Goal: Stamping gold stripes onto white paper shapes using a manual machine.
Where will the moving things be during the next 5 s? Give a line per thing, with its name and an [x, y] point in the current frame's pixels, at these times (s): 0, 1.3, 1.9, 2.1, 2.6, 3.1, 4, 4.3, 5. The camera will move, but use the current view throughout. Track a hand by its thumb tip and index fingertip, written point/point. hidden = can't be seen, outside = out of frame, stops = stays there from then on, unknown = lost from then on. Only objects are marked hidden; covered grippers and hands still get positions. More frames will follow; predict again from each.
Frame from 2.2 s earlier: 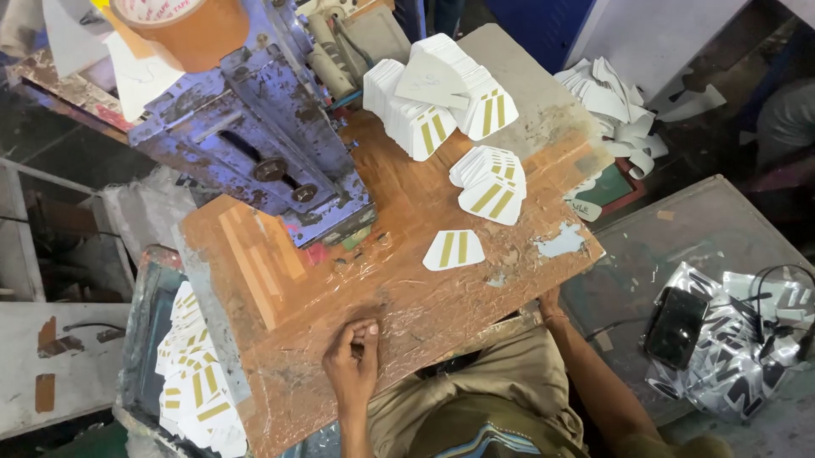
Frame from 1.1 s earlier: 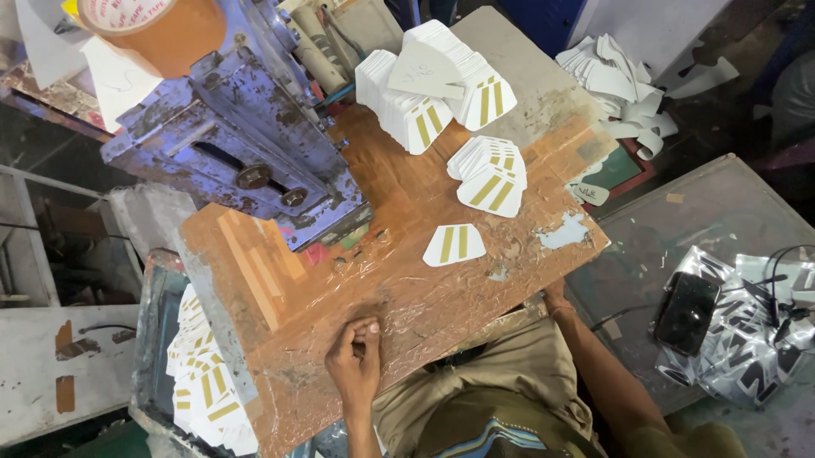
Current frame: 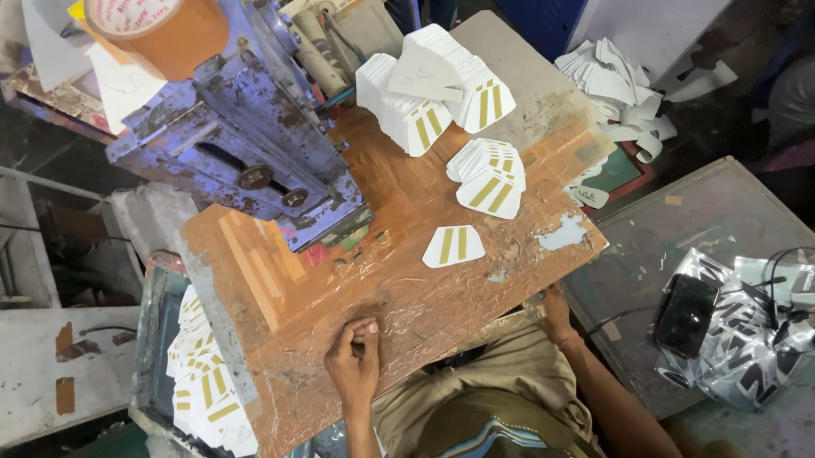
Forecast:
left hand: [372, 325]/[370, 319] [375, 326]/[373, 320] [375, 323]/[372, 318] [409, 327]/[350, 298] [543, 366]/[449, 301] [513, 361]/[428, 287] [365, 337]/[362, 339] [375, 337]/[372, 335] [400, 339]/[396, 339]
right hand: [535, 308]/[538, 276] [533, 285]/[529, 270] [548, 267]/[553, 263] [599, 242]/[609, 256] [499, 233]/[510, 251] [468, 249]/[483, 259] [478, 249]/[501, 256] [448, 186]/[482, 106] [458, 223]/[446, 220]

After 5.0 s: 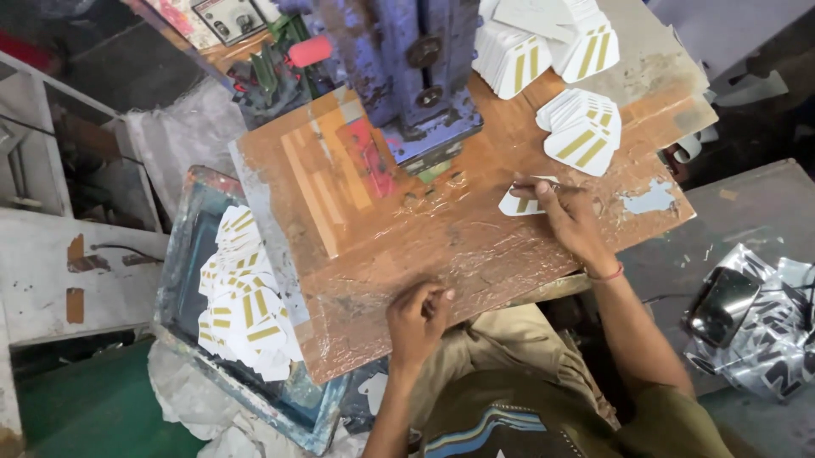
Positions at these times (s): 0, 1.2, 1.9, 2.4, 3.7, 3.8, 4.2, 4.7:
white paper shape with gold stripes: [525, 196] [525, 196] [525, 196] [525, 196] [430, 176] stops
white paper shape with gold stripes: [581, 149] [581, 149] [581, 149] [581, 149] [581, 149] [581, 149] [563, 151] [483, 217]
left hand: [451, 292]/[445, 292] [430, 287]/[424, 286] [429, 288]/[421, 284] [516, 295]/[483, 256] [366, 299]/[361, 310] [366, 300]/[361, 310] [305, 239]/[307, 240] unknown
right hand: [536, 185]/[516, 183] [506, 214]/[503, 207] [498, 222]/[503, 215] [483, 278]/[486, 258] [432, 229]/[431, 185] [434, 230]/[432, 185] [555, 171]/[562, 140] [503, 230]/[501, 216]

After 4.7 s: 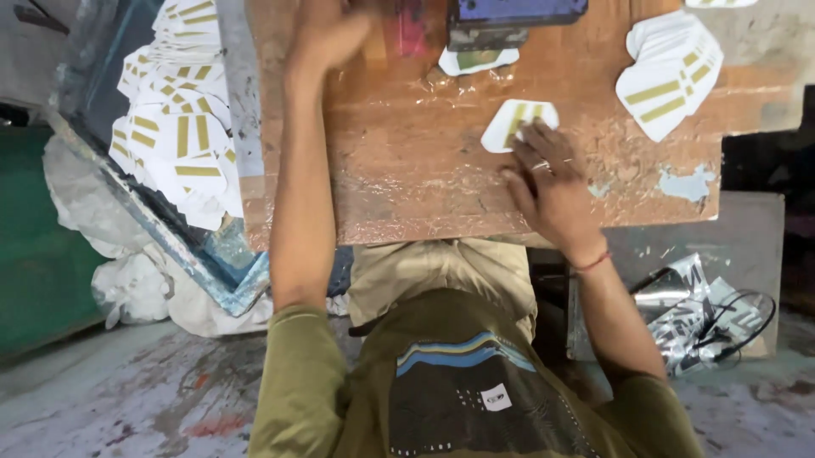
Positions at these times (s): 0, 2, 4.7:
right hand: [529, 150]/[534, 132] [526, 139]/[520, 122] [477, 164]/[491, 112]

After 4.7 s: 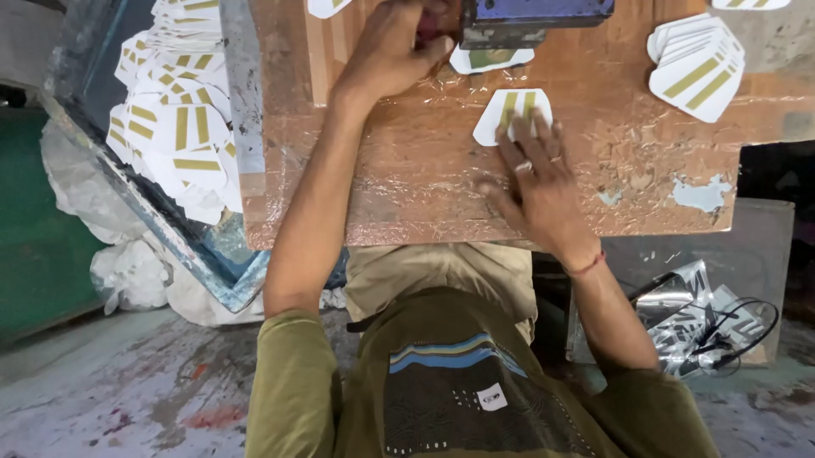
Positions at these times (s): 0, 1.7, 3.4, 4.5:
white paper shape with gold stripes: [697, 84] [549, 131] hidden hidden
left hand: [445, 37]/[440, 20] [411, 18]/[406, 12] outside [402, 14]/outside
right hand: [488, 179]/[504, 129] [555, 154]/[563, 133] [459, 128]/[478, 70] [565, 148]/[570, 128]

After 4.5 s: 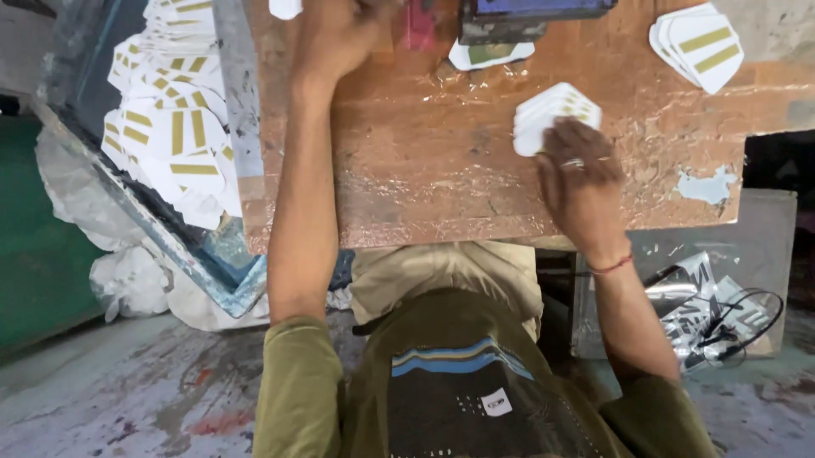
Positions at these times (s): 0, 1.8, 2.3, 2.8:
small stack of striped paper shapes: [555, 114] [630, 102] stops
white paper shape with gold stripes: hidden [634, 110] [631, 103] [499, 123]
left hand: [393, 15]/outside outside [354, 7]/[358, 18] [414, 25]/[406, 16]
right hand: [561, 148]/[566, 128] [465, 135]/[479, 79] [633, 123]/[635, 109] [492, 179]/[501, 142]

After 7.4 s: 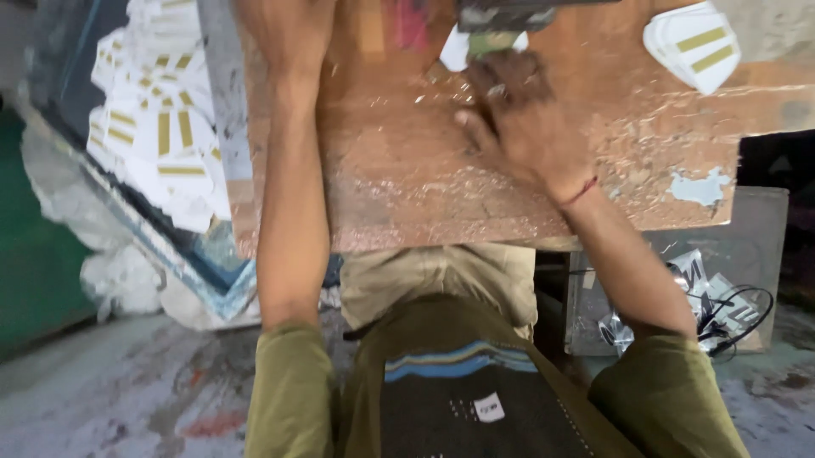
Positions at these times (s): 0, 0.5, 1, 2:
white paper shape with gold stripes: [704, 50] [690, 42] [626, 44] [476, 48]
right hand: [460, 116]/[475, 69] [676, 69]/[702, 61] [637, 110]/[630, 93] [454, 126]/[468, 73]

